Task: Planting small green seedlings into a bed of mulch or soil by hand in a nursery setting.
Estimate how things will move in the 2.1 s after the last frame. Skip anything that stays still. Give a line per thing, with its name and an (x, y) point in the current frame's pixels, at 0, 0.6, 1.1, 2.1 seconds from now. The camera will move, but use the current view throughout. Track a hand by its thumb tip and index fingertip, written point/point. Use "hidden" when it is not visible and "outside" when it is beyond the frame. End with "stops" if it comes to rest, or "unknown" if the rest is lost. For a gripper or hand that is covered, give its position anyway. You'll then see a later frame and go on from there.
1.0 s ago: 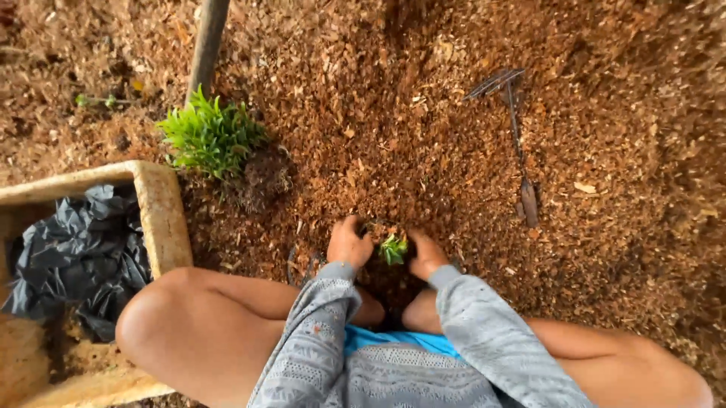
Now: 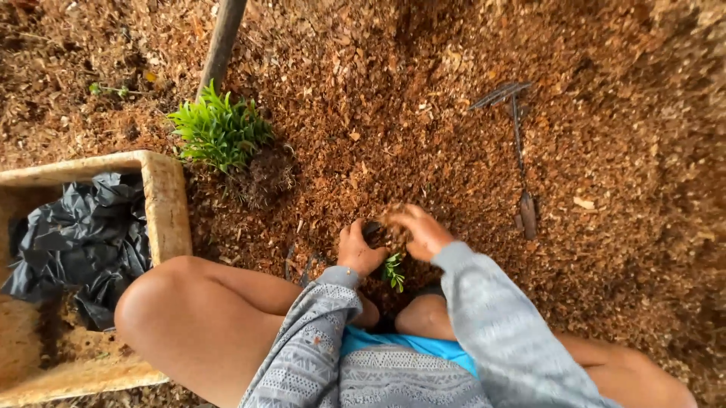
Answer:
green seedling in small black nursery bag: (387, 258) (385, 234) (385, 231) (381, 244)
left hand: (386, 244)/(364, 218) (369, 233)/(360, 220) (381, 230)/(363, 217) (367, 235)/(354, 222)
right hand: (411, 236)/(394, 212) (417, 258)/(416, 226) (393, 211)/(389, 179) (414, 243)/(407, 219)

